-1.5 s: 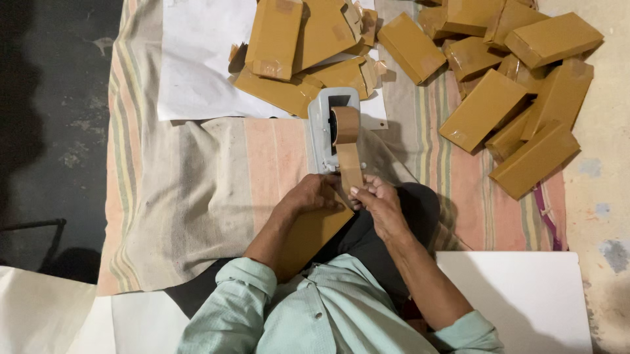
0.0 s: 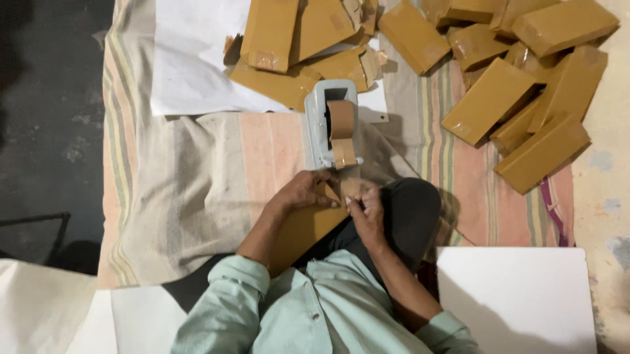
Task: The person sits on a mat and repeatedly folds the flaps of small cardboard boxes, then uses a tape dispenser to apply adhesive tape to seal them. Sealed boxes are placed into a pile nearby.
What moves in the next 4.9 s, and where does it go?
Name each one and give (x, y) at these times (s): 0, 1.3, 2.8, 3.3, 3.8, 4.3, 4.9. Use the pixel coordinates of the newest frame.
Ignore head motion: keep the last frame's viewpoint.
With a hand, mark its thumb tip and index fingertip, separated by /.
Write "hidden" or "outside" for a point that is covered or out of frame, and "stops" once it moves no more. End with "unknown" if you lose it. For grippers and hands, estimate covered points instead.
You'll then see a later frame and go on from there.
small brown cardboard box: (303, 228) (239, 257) (264, 268) (263, 269) (266, 267) (266, 269) (255, 266)
strip of brown tape: (351, 189) (268, 247) (304, 259) (306, 258) (306, 256) (305, 252) (290, 234)
left hand: (333, 205)/(336, 181) (251, 242)/(212, 210) (290, 263)/(305, 208) (284, 269)/(308, 216) (286, 272)/(303, 218) (298, 264)/(299, 212) (278, 251)/(278, 203)
right hand: (348, 195)/(355, 179) (274, 259)/(278, 194) (322, 255)/(277, 203) (320, 254)/(278, 205) (320, 255)/(280, 204) (317, 254)/(277, 204) (316, 234)/(311, 210)

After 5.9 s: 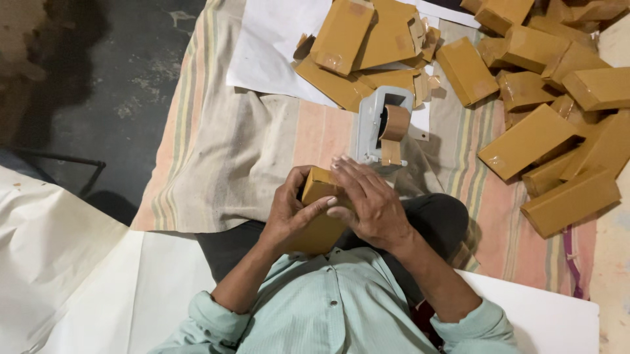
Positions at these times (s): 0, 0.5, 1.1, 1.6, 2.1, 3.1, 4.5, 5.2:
small brown cardboard box: (319, 211) (321, 229) (317, 230) (299, 166) (302, 160) (311, 201) (319, 218) (323, 214)
left hand: (332, 201)/(321, 176) (321, 185)/(328, 184) (320, 204)/(312, 186) (269, 134)/(256, 130) (257, 142)/(258, 151) (317, 175)/(307, 157) (335, 182)/(327, 174) (317, 170)/(322, 173)
right hand: (334, 206)/(343, 167) (330, 195)/(338, 178) (316, 228)/(339, 163) (330, 196)/(349, 163) (323, 190)/(348, 152) (345, 180)/(344, 161) (345, 178)/(340, 172) (375, 179)/(356, 169)

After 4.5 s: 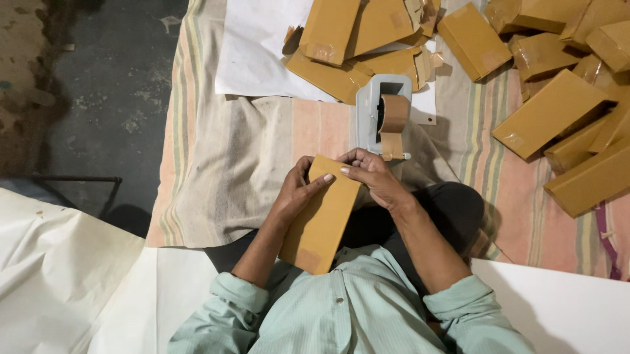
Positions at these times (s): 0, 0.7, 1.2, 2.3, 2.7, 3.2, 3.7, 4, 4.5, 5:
small brown cardboard box: (321, 213) (324, 210) (322, 212) (323, 223) (322, 224) (298, 157) (310, 142) stops
left hand: (332, 176)/(325, 166) (313, 164)/(320, 166) (310, 162)/(315, 170) (320, 165)/(322, 168) (320, 164)/(323, 168) (264, 168)/(241, 158) (286, 144)/(271, 123) (304, 140)/(279, 116) (319, 154)/(294, 123) (306, 176)/(301, 118)
right hand: (345, 169)/(339, 162) (375, 169)/(355, 160) (353, 173)/(349, 170) (349, 184)/(339, 179) (334, 201)/(338, 183) (342, 145)/(344, 145) (309, 162)/(338, 124) (310, 172)/(329, 117) (317, 169)/(326, 117) (318, 174)/(309, 118)

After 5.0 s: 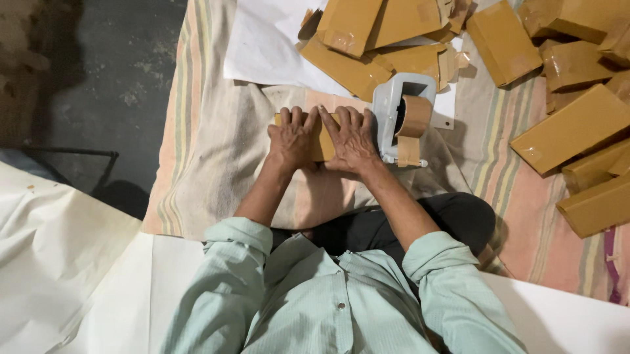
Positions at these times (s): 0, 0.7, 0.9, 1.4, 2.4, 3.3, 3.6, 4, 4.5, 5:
small brown cardboard box: (319, 138) (319, 136) (318, 136) (318, 134) (318, 135) (322, 128) (319, 134) (308, 131) (316, 127) (311, 130)
left hand: (314, 170)/(314, 107) (321, 178)/(312, 106) (322, 178)/(311, 104) (335, 176)/(308, 119) (319, 104)/(313, 111) (317, 165)/(310, 101) (308, 169)/(310, 110) (282, 99)/(258, 89) (332, 124)/(307, 91) (344, 126)/(336, 96)
right hand: (327, 168)/(323, 108) (321, 168)/(319, 107) (322, 169)/(320, 107) (317, 170)/(330, 104) (317, 163)/(328, 107) (324, 158)/(351, 120) (330, 172)/(344, 137) (329, 134)/(329, 99) (352, 111)/(355, 85) (352, 117)/(360, 97)

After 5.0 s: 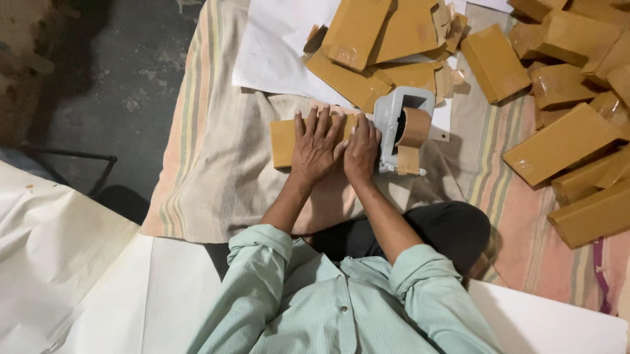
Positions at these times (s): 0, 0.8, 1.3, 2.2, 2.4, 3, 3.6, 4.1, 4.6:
small brown cardboard box: (315, 143) (308, 141) (303, 141) (304, 140) (306, 142) (304, 141) (306, 138) (320, 136) (307, 154)
left hand: (347, 140)/(341, 111) (326, 171)/(332, 117) (329, 164)/(325, 114) (325, 173)/(325, 119) (325, 172)/(327, 119) (331, 160)/(312, 112) (279, 148)/(259, 129) (294, 142)/(278, 117) (280, 137)/(269, 149)
right hand: (355, 132)/(363, 112) (355, 133)/(360, 119) (333, 141)/(351, 115) (331, 146)/(353, 117) (334, 148)/(351, 122) (338, 149)/(351, 132) (324, 170)/(358, 133) (337, 166)/(365, 136) (351, 122)/(355, 137)

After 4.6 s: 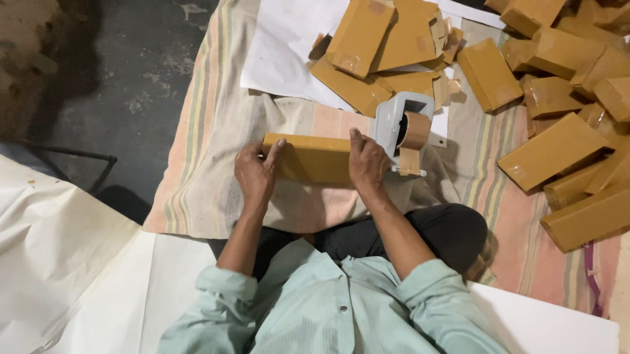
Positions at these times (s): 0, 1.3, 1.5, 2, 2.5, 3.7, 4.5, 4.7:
small brown cardboard box: (310, 159) (310, 153) (310, 150) (315, 152) (302, 143) (319, 147) stops
left hand: (286, 142)/(274, 153) (361, 138)/(354, 115) (356, 181)/(361, 153) (368, 180)/(367, 142) (302, 174)/(280, 142) (313, 168)/(286, 133) (329, 136)/(312, 121) (310, 149)/(272, 135)
right hand: (353, 130)/(356, 145) (353, 182)/(372, 145) (354, 173)/(373, 143) (359, 167)/(373, 142) (346, 178)/(347, 168) (338, 152)/(357, 124) (343, 133)/(352, 119) (346, 136)/(361, 125)

